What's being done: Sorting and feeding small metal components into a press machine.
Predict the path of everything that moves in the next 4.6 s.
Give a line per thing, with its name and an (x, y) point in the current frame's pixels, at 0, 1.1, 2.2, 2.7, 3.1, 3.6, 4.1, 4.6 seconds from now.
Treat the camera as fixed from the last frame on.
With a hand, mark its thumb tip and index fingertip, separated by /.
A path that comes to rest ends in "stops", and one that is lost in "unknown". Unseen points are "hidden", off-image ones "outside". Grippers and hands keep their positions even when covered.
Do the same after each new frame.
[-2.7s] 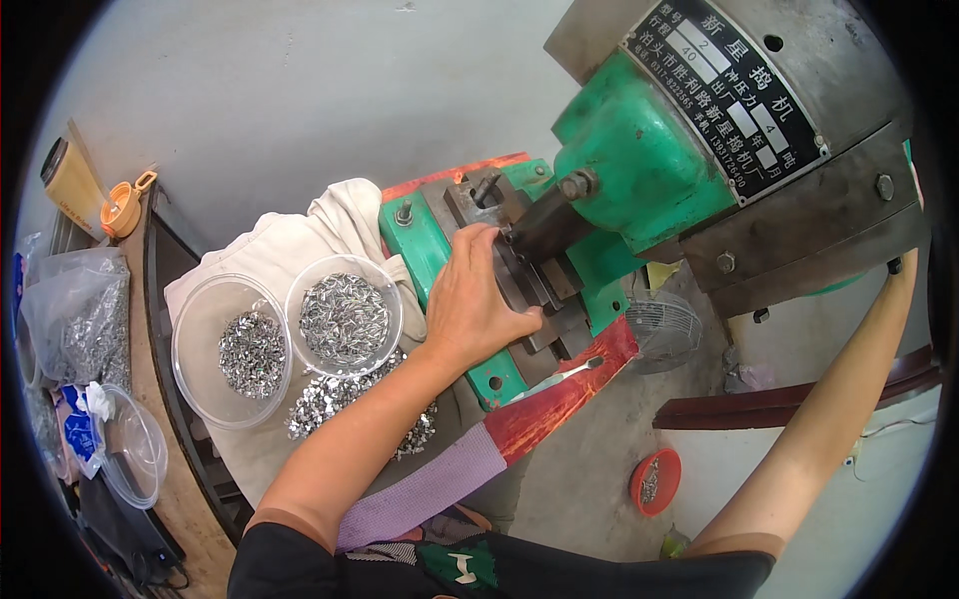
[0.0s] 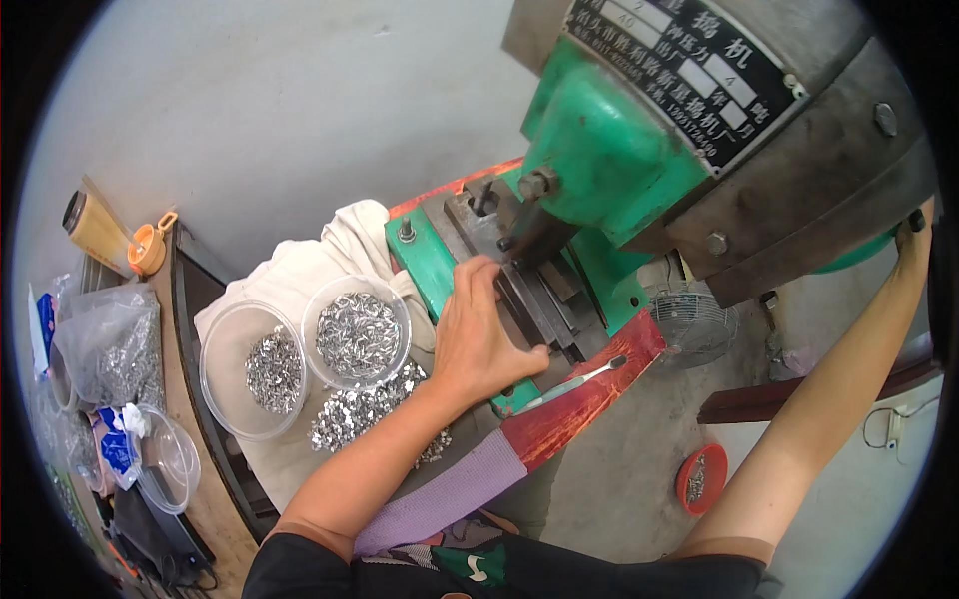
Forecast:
slotted steel jig bar: (527, 310) (515, 312) (519, 316) (525, 318) (552, 345) (445, 504) (384, 508) (381, 503)
flat dark steel cover strip: (536, 304) (519, 304) (523, 310) (529, 313) (557, 337) (452, 496) (388, 500) (384, 495)
green press handwheel: (854, 217) (724, 234) stops
left hand: (535, 347)/(493, 268) (518, 353)/(480, 267) (519, 353)/(486, 271) (518, 352)/(489, 268) (502, 377)/(489, 314) (425, 524)/(429, 477) (371, 522)/(372, 503) (373, 522)/(372, 498)
right hand: (907, 172)/(902, 170) (685, 286)/(707, 278) (549, 278)/(542, 273) (528, 363)/(565, 349) (569, 384)/(587, 381) (479, 512)/(487, 494) (410, 508)/(421, 478) (399, 511)/(385, 497)

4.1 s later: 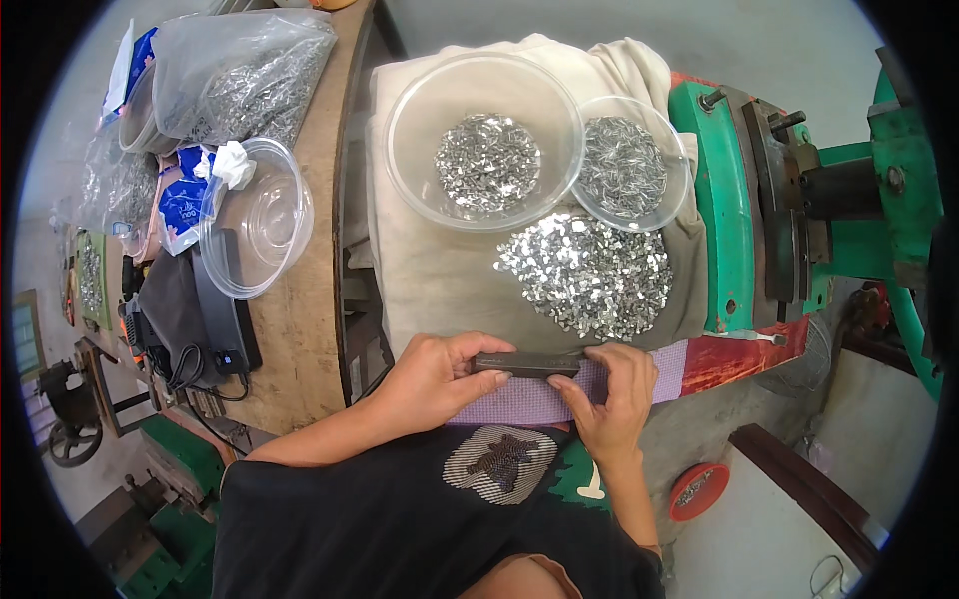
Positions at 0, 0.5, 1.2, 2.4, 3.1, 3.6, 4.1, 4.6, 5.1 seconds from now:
slotted steel jig bar: (524, 367) (524, 360) (524, 355) (472, 129) (525, 375) (548, 376) (533, 368) (548, 373) (532, 374)
flat dark steel cover strip: (527, 359) (527, 353) (666, 356) hidden (670, 355) stops
left hand: (502, 377)/(509, 355) (503, 378)/(510, 349) (493, 382)/(510, 345) (433, 177)/(449, 136) (502, 361)/(524, 375) (515, 349)/(518, 335) (504, 321)/(506, 315) (508, 343)/(505, 332) (500, 355)/(498, 341)
right hand: (552, 379)/(588, 352) (539, 378)/(544, 356) (648, 365)/(673, 347) (609, 377)/(644, 347) (550, 394)/(555, 365) (579, 379)/(587, 360) (533, 330)/(546, 324) (569, 366)/(584, 357) (550, 383)/(554, 370)

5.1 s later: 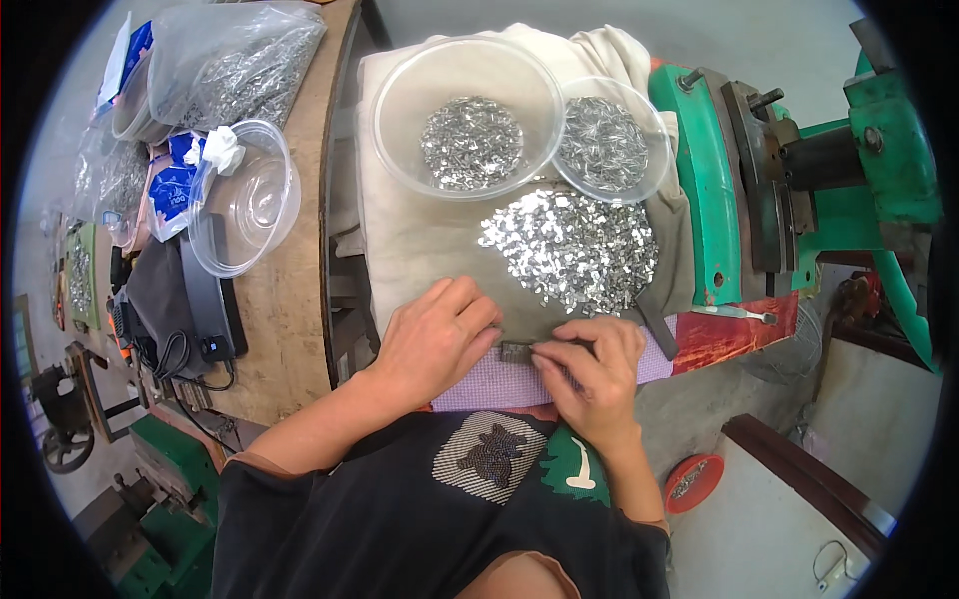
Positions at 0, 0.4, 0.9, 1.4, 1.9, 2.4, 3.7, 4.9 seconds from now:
slotted steel jig bar: (523, 353) (544, 353) (543, 356) (541, 356) (542, 356) (540, 355) (524, 354) (534, 365)
left hand: (490, 336)/(487, 321) (494, 333)/(490, 322) (499, 331)/(494, 324) (501, 359)/(497, 348) (513, 369)/(510, 351) (511, 368)/(507, 349) (497, 370)/(502, 341) (505, 377)/(504, 361)
right hand: (541, 363)/(545, 349) (552, 315)/(551, 306) (533, 372)/(540, 359) (551, 306)/(555, 298) (553, 312)/(559, 301) (546, 299)/(554, 288) (544, 344)/(551, 332) (544, 347)/(546, 333)

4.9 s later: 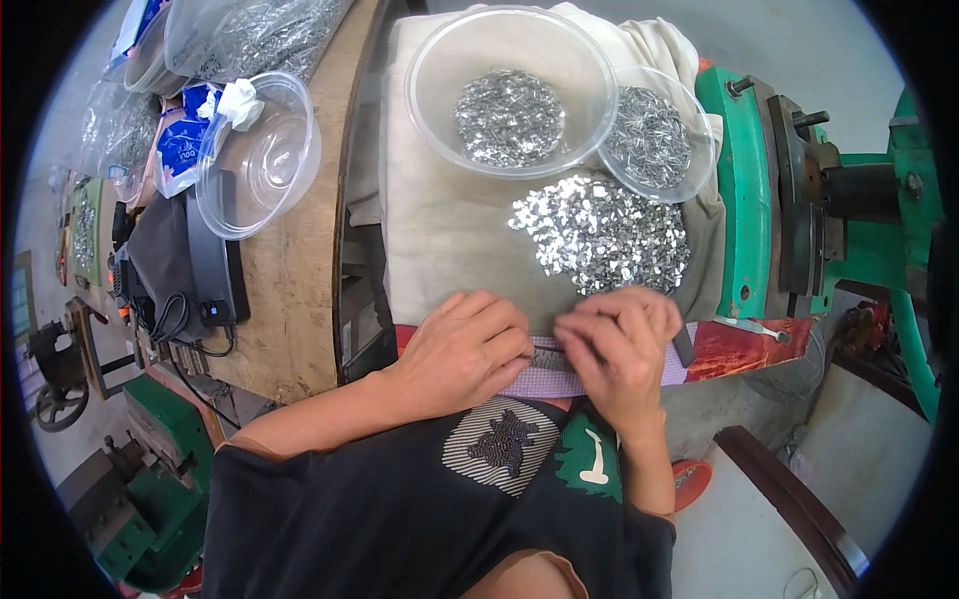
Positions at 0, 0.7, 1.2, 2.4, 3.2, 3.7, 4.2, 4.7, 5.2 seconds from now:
left hand: (516, 367)/(518, 351) (531, 291)/(535, 272) (505, 313)/(513, 296) (508, 369)/(512, 359) (490, 303)/(499, 292) (504, 302)/(498, 289) (530, 365)/(526, 349) (528, 370)/(532, 343) (512, 357)/(514, 334)
right hand: (560, 340)/(565, 327) (594, 320)/(599, 308) (567, 316)/(573, 307) (547, 375)/(552, 361) (527, 315)/(531, 303) (551, 370)/(562, 362) (565, 365)/(572, 355) (588, 309)/(590, 299) (589, 313)/(591, 303)

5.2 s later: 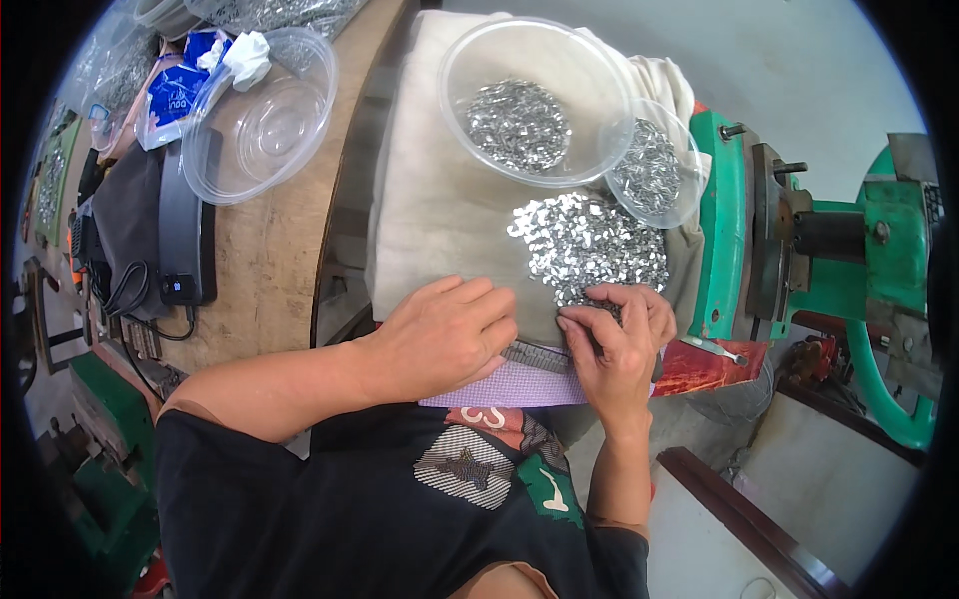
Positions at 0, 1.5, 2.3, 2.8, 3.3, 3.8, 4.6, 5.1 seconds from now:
slotted steel jig bar: (541, 358) (541, 358) (541, 358) (541, 358) (536, 357) (527, 355) stops
left hand: (491, 363)/(496, 340) (500, 361)/(504, 348) (499, 359)/(502, 347) (490, 371)/(508, 341) (483, 368)/(501, 336) (490, 373)/(507, 344) (491, 312)/(504, 294) (525, 293)/(525, 281)
right hand: (568, 325)/(573, 315) (557, 319)/(563, 312) (562, 330)/(567, 323) (575, 332)/(584, 327) (569, 367)/(580, 360) (533, 373)/(543, 361) (554, 311)/(561, 299) (548, 379)/(553, 364)

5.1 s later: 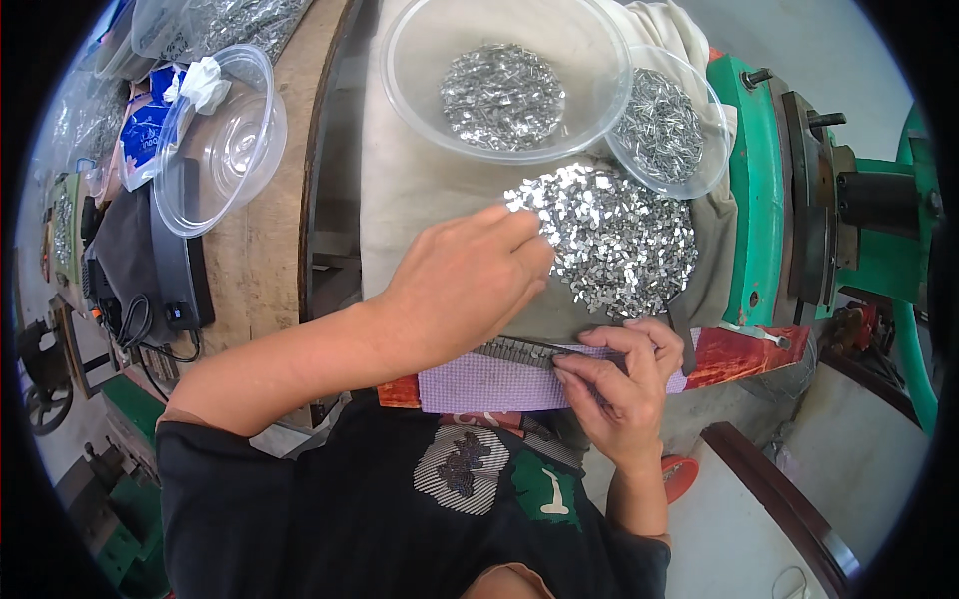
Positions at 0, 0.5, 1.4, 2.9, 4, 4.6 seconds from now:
slotted steel jig bar: (527, 353) (527, 353) (527, 353) (558, 361) stops
left hand: (531, 286)/(528, 273) (488, 303)/(502, 285) (502, 308)/(517, 298) (536, 375)/(537, 362) (533, 386)/(543, 357) (534, 384)/(543, 354)
right hand: (565, 377)/(568, 362) (575, 316)/(577, 301) (584, 364)/(594, 357) (592, 351)/(600, 342) (589, 360)/(590, 346) (580, 380)/(587, 370)

